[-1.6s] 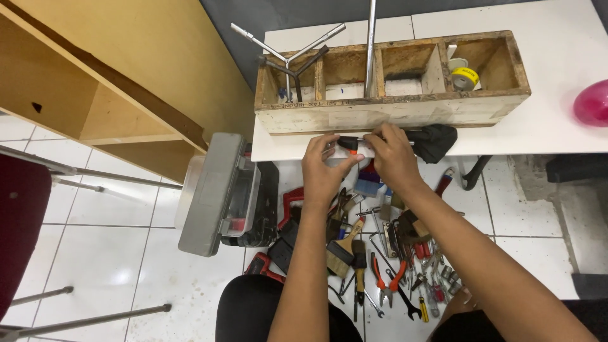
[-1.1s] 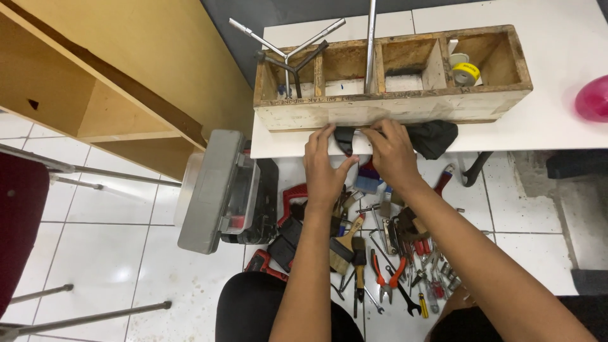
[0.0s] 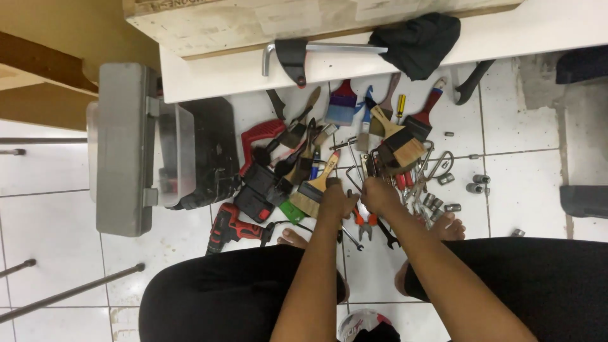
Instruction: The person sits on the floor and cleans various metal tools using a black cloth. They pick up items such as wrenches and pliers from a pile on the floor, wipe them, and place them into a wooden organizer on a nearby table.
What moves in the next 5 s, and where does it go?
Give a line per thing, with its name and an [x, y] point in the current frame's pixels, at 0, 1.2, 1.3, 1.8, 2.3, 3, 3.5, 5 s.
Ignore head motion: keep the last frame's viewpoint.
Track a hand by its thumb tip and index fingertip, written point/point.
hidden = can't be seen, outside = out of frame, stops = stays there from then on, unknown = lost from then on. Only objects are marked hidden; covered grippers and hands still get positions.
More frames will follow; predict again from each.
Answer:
black cloth: [418, 44] [418, 44] [418, 44] [418, 44] [420, 51] [377, 124] [373, 153] [357, 205]
long silver hex key: hidden hidden hidden [335, 149] [299, 134] [367, 165] [340, 137] [323, 176]
left hand: [359, 194]/[349, 206] [345, 156]/[353, 152] [345, 145]/[353, 142] [331, 114]/[339, 113] [302, 136]/[323, 134] [362, 158]/[372, 171] [348, 161]/[367, 185] [297, 171]/[308, 126]
right hand: [364, 196]/[365, 201] [342, 182]/[348, 178] [341, 175]/[345, 171] [337, 149]/[347, 149] [438, 63]/[442, 37] [387, 135]/[410, 109] [366, 161]/[363, 128] [360, 229]/[338, 181]

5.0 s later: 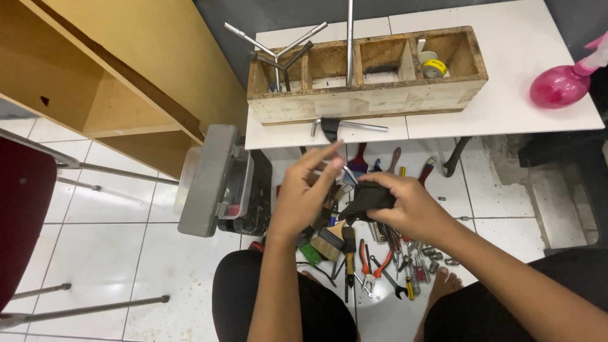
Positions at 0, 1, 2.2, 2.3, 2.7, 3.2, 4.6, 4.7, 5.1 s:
black cloth: [369, 200] [372, 211] [396, 161] [398, 157] [424, 139] [424, 141] [394, 165] [391, 170] [368, 205]
long silver hex key: [351, 177] [331, 176] [398, 137] [404, 134] [403, 178] [397, 180] [398, 161] [400, 150] [357, 182]
left hand: [341, 161]/[345, 147] [295, 146]/[307, 145] [353, 189]/[364, 191] [390, 199]/[392, 194] [397, 202]/[401, 222] [382, 201]/[383, 222] [387, 188]/[393, 208] [380, 204]/[387, 203] [357, 165]/[362, 168]
right hand: [370, 219]/[357, 187] [371, 218]/[359, 206] [397, 164]/[391, 151] [400, 161]/[396, 147] [426, 140]/[421, 127] [420, 139]/[411, 131] [393, 166]/[386, 159] [388, 171]/[382, 160] [369, 207]/[354, 194]

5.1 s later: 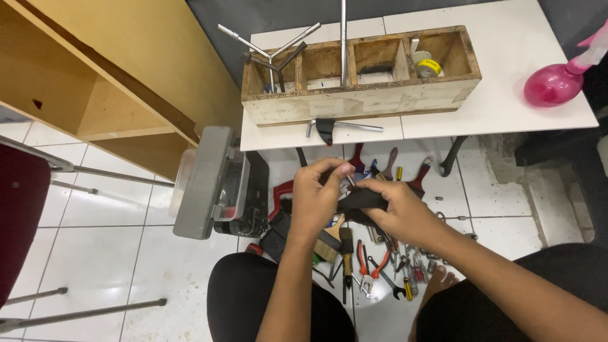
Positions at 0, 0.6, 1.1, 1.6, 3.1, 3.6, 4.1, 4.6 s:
black cloth: [361, 204] [369, 182] [363, 196] [361, 210] [430, 117] stops
long silver hex key: [351, 181] [316, 181] [311, 186] [312, 180] [352, 138] [371, 136] [368, 133] [372, 120]
left hand: [349, 164]/[355, 167] [271, 143]/[278, 144] [266, 146]/[276, 144] [274, 144]/[280, 144] [333, 117]/[338, 118] [338, 136]/[313, 140] [330, 133]/[319, 139] [329, 139]/[324, 134]
right hand: [363, 206]/[347, 193] [364, 179]/[351, 176] [359, 194]/[349, 190] [355, 219]/[345, 203] [367, 160]/[355, 156] [379, 157]/[370, 159] [376, 155]/[367, 156] [378, 133]/[369, 142]

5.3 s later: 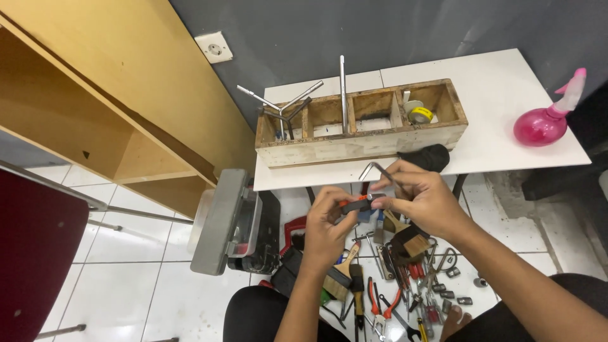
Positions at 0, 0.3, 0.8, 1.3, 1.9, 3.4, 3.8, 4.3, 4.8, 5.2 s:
black and orange holder with large hex key: [357, 204] [356, 209] [355, 206] [363, 203] [364, 203] [359, 211] [352, 208] [371, 215] [364, 212] [361, 214]
long silver hex key: [384, 173] [380, 193] [398, 171] [472, 163] [439, 199] [399, 224] [389, 220] [365, 234] [363, 228] [361, 231]
left hand: [358, 206]/[357, 201] [355, 210]/[354, 202] [352, 209]/[349, 203] [353, 204]/[358, 202] [356, 207]/[359, 203] [355, 204]/[360, 207] [342, 207]/[348, 206] [356, 213]/[363, 212] [355, 204]/[357, 209] [349, 205]/[352, 213]
right hand: [375, 204]/[374, 188] [373, 205]/[367, 207] [405, 185]/[390, 186] [445, 171]/[431, 172] [405, 207]/[396, 203] [375, 230]/[369, 210] [403, 231]/[374, 202] [371, 224]/[363, 184] [369, 225]/[355, 201] [362, 249]/[354, 196]

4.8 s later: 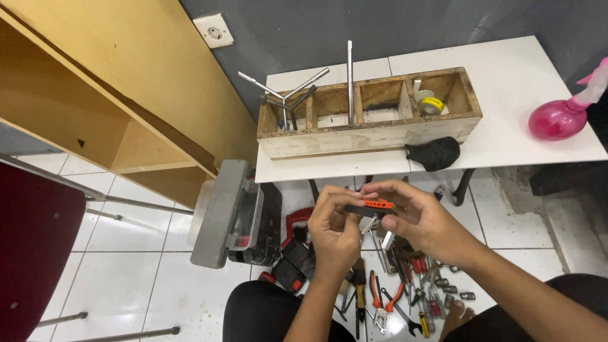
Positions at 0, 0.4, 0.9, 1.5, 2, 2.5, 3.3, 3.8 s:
black and orange holder with large hex key: [371, 207] [368, 209] [366, 198] [331, 169] [332, 167] [332, 162] stops
long silver hex key: [370, 224] [367, 227] [362, 211] [347, 190] [354, 163] [352, 163] [353, 160] [361, 161]
left hand: [362, 199]/[364, 205] [356, 201]/[359, 209] [351, 195]/[354, 200] [326, 180]/[322, 180] [332, 169]/[333, 176] [334, 167]/[331, 172] [332, 175]/[328, 182] [364, 212]/[354, 219]
right hand: [377, 222]/[362, 195] [370, 247]/[360, 190] [397, 195]/[368, 188] [367, 213]/[362, 195] [365, 164]/[358, 153] [364, 164]/[358, 152] [371, 162]/[365, 154] [392, 197]/[398, 208]

